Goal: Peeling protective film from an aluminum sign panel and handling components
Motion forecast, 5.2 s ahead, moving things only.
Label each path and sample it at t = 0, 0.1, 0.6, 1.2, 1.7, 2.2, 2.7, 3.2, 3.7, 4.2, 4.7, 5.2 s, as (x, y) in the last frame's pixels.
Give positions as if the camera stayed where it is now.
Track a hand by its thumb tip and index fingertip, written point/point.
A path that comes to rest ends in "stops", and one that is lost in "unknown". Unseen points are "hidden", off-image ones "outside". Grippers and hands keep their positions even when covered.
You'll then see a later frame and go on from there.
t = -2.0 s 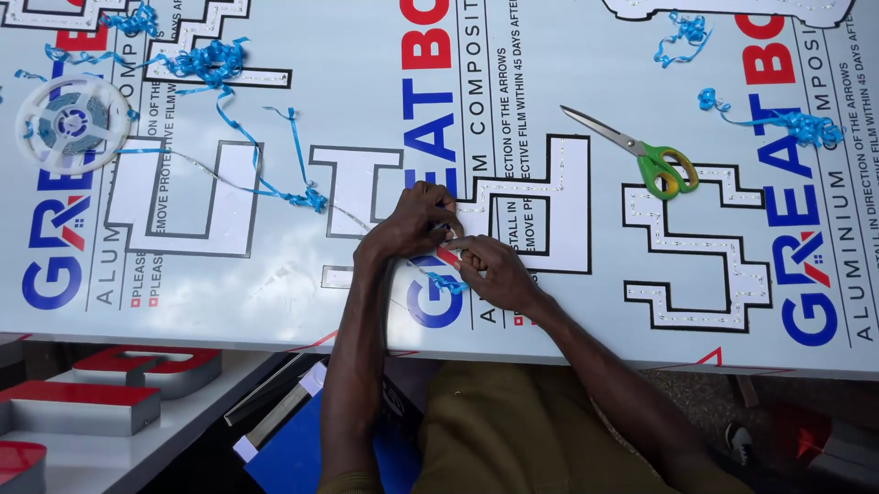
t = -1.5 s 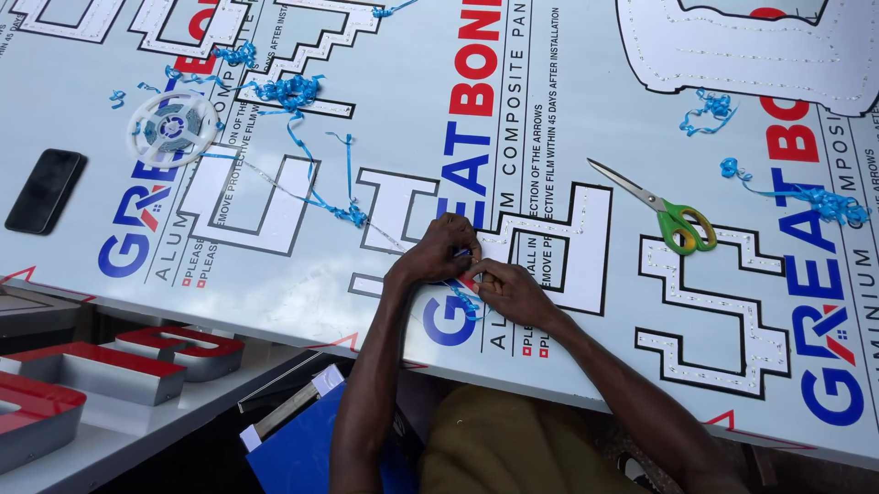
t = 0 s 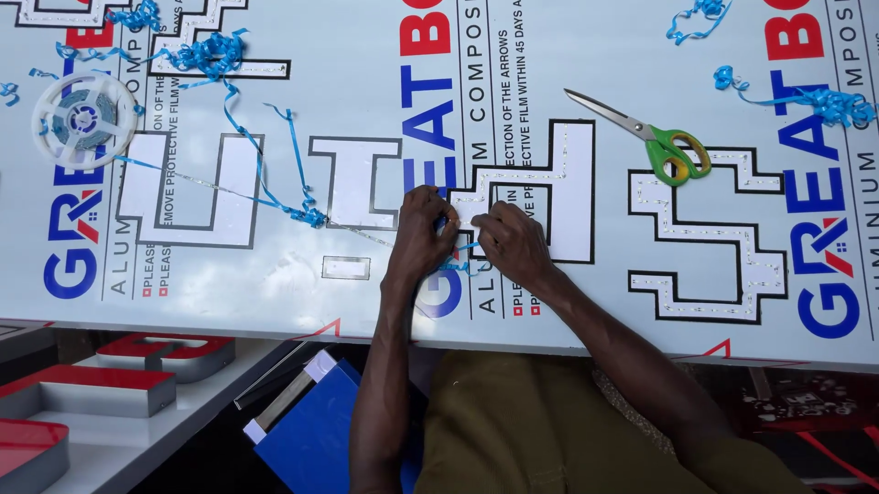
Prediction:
white LED strip: (463, 228) (465, 231) (465, 229) (471, 228) (489, 227) (489, 252) (487, 238) (488, 223) (485, 228) (481, 229) (481, 227) (483, 243)
curled blue backing film: (459, 263) (458, 264) (463, 260) (464, 267) (490, 258) (496, 250) (488, 258) (480, 265) (479, 267) (474, 269) (473, 267) (481, 261)
left hand: (456, 224)/(454, 222) (456, 224)/(451, 209) (454, 223)/(452, 223) (466, 225)/(454, 210) (479, 232)/(477, 228) (485, 264)/(483, 265) (476, 244)/(477, 250) (482, 223)/(480, 225) (476, 226)/(480, 226) (476, 221)/(481, 219) (480, 226)/(481, 218) (480, 255)/(478, 237)
right hand: (488, 225)/(477, 226) (489, 227)/(477, 227) (484, 226)/(475, 227) (488, 226)/(478, 226) (505, 228)/(502, 229) (505, 237)/(512, 246) (509, 228)/(495, 218) (497, 226)/(488, 218) (497, 230)/(496, 231) (494, 236)/(486, 237) (495, 241)/(486, 242) (496, 258)/(487, 245)

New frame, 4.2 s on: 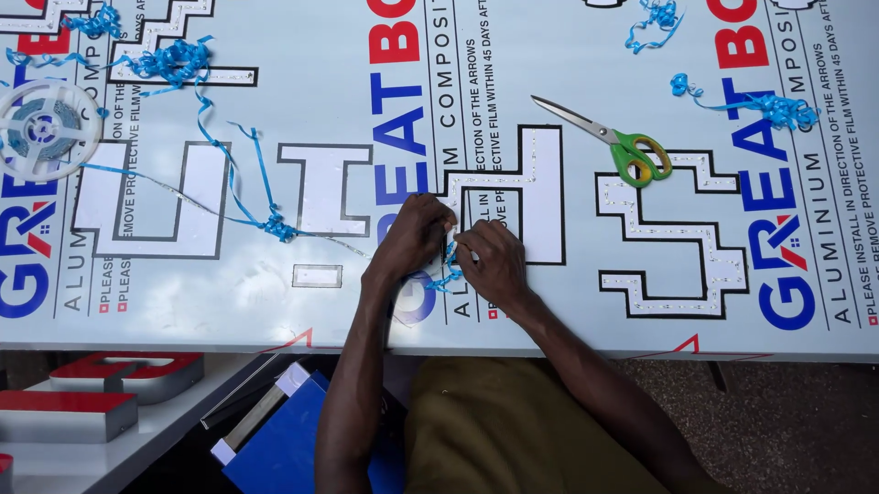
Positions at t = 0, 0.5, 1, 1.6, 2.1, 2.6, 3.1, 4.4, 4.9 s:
white LED strip: (452, 235) (452, 232) (453, 249) (450, 273) (458, 293) (461, 288) (445, 277) (451, 253) (457, 258)
curled blue backing film: (445, 274) (445, 274) (453, 266) (450, 289) (465, 321) (462, 323) (441, 334) (440, 316) (447, 310)
left hand: (447, 227)/(451, 224) (451, 232)/(452, 224) (450, 260)/(448, 242) (450, 277)/(442, 277) (460, 320)/(456, 299) (463, 313)/(468, 296) (428, 264)/(461, 255) (453, 255)/(449, 247) (451, 257)/(448, 249)
right hand: (464, 241)/(456, 242) (465, 246)/(457, 248) (467, 263)/(458, 250) (458, 283)/(454, 283) (491, 268)/(470, 255) (468, 277)/(453, 260) (457, 290)/(439, 279) (460, 270)/(453, 245) (475, 267)/(474, 269)

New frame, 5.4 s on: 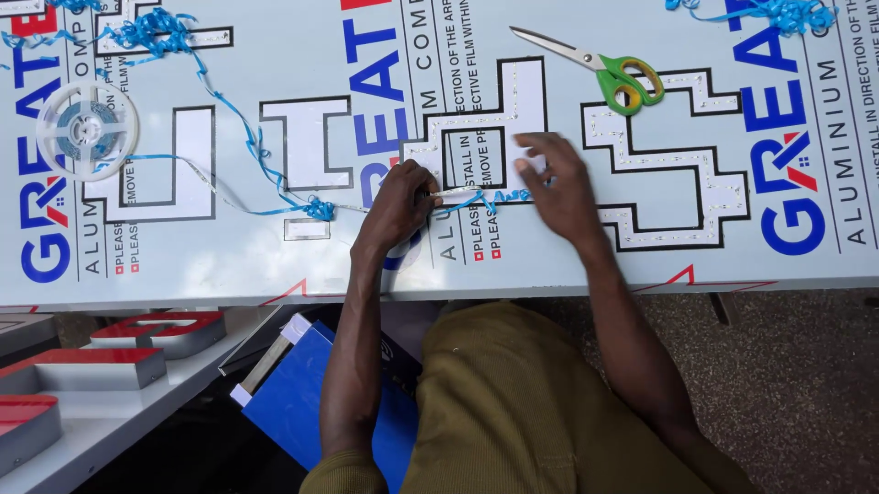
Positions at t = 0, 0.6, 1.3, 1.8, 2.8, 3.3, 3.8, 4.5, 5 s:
white LED strip: (448, 195) (445, 195) (454, 195) (462, 196) (465, 199) (500, 172) (513, 130) (532, 194) (516, 193)
white plastic reel: (86, 129) (86, 129) (86, 129) (86, 129) (86, 129) (173, 135) (242, 152) (409, 88) (477, 60)
curled blue backing film: (500, 199) (500, 199) (500, 199) (500, 199) (500, 199) (524, 179) (571, 169) (571, 169) (538, 179)
left hand: (438, 202)/(436, 195) (434, 200)/(433, 193) (440, 194)/(434, 200) (440, 200)/(434, 208) (429, 232)/(430, 225) (599, 171)/(617, 166) (436, 208)/(425, 192) (373, 158)/(347, 129) (485, 185)/(483, 176)
right hand: (520, 161)/(516, 139) (464, 198)/(456, 196) (463, 195)/(458, 188) (489, 195)/(485, 187) (509, 204)/(503, 199) (603, 171)/(595, 168) (508, 166)/(502, 153) (743, 55)/(762, 11) (542, 167)/(540, 168)

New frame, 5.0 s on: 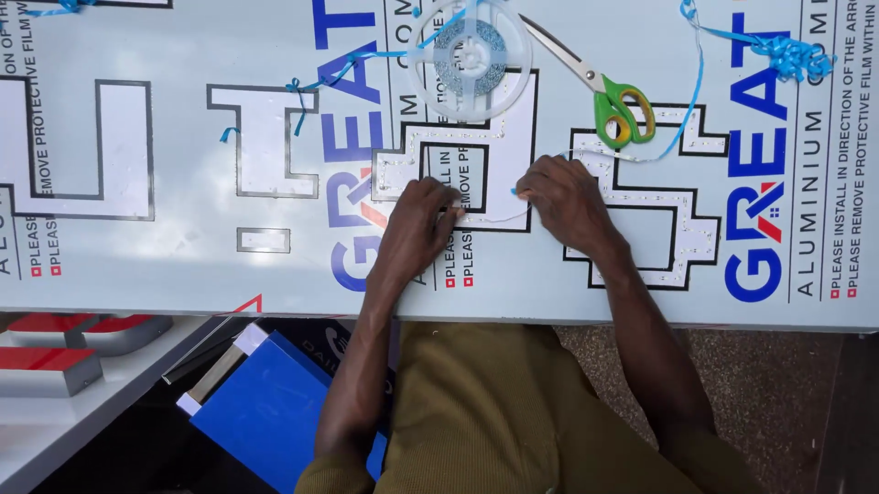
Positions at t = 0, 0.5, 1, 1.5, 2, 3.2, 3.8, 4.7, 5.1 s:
white LED strip: (494, 218) (496, 225) (512, 230) (514, 231) (529, 232) (514, 230) (531, 226) (522, 233) (523, 232)
curled blue backing film: (516, 191) (533, 152) (539, 172) (549, 180) (556, 195) (563, 228) (556, 221) stops
left hand: (463, 209)/(462, 198) (478, 215)/(468, 211) (491, 242)/(483, 220) (492, 243)/(482, 219) (505, 239)/(519, 215) (469, 226)/(475, 212) (551, 260)/(520, 223) (519, 257)/(514, 228) (506, 228)/(511, 222)
right hand: (524, 191)/(521, 192) (519, 226)/(516, 223) (539, 224)/(541, 226) (547, 224)/(548, 231) (553, 236)/(544, 221) (553, 234)/(545, 214) (551, 228)/(545, 220) (538, 231)/(533, 232) (540, 238)/(536, 233)

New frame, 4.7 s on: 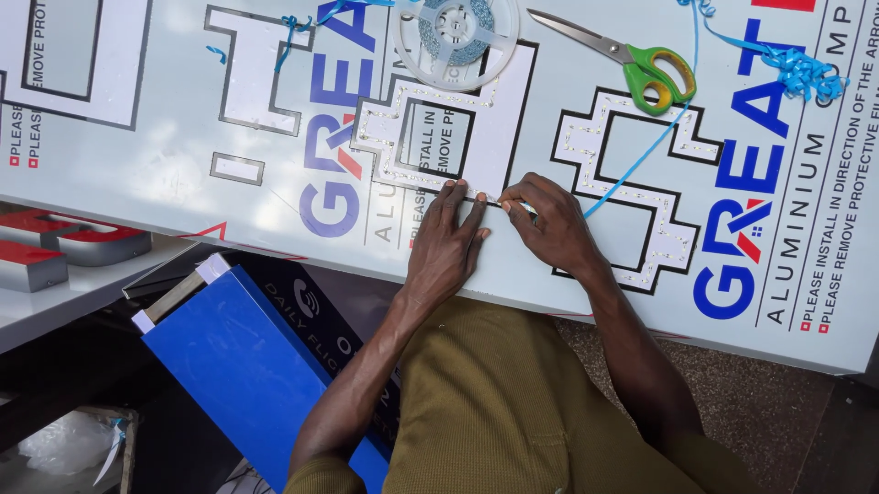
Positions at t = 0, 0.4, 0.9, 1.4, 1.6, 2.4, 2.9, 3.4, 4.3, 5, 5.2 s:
white LED strip: (492, 202) (492, 202) (493, 194) (484, 188) (485, 191) (497, 187) stops
curled blue backing film: (534, 206) (531, 206) (533, 191) (541, 183) (537, 186) (553, 171) stops
left hand: (485, 227)/(485, 196) (478, 196)/(484, 191) (479, 193)/(484, 191) (456, 179)/(462, 172) (456, 192)/(461, 186) (359, 112)/(357, 110) (360, 112)/(358, 112) (360, 111)/(357, 112) (359, 111)/(358, 108) (358, 112)/(357, 110) (348, 102)/(350, 100)
right hand: (506, 201)/(502, 202) (506, 208)/(504, 203) (504, 197)/(505, 190) (507, 181)/(509, 177) (509, 176)/(507, 164) (526, 165)/(525, 156) stops

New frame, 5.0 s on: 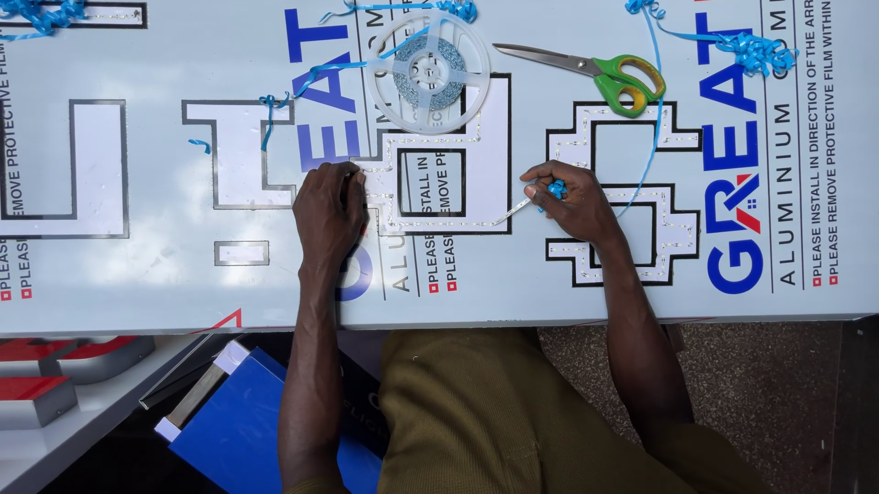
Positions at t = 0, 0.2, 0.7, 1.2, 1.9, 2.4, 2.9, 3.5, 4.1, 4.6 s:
curled blue backing film: (556, 189) (555, 189) (557, 189) (557, 189) (556, 189) (556, 190) (556, 190) (556, 189) (556, 191) (535, 230)
left hand: (359, 174)/(356, 172) (350, 169)/(351, 165) (341, 170)/(343, 166) (355, 173)/(354, 171) (404, 198)/(401, 193) (489, 238)/(489, 225) (473, 185)/(478, 147) (472, 182)/(478, 144) (499, 137)/(497, 87) (474, 233)/(500, 218)
right hand: (529, 189)/(524, 181) (528, 189)/(523, 181) (528, 190)/(523, 182) (528, 189)/(523, 181) (525, 188)/(522, 181) (528, 188)/(523, 180) (528, 188)/(523, 181) (527, 187)/(523, 180) (526, 191)/(523, 185) (507, 232)/(501, 227)

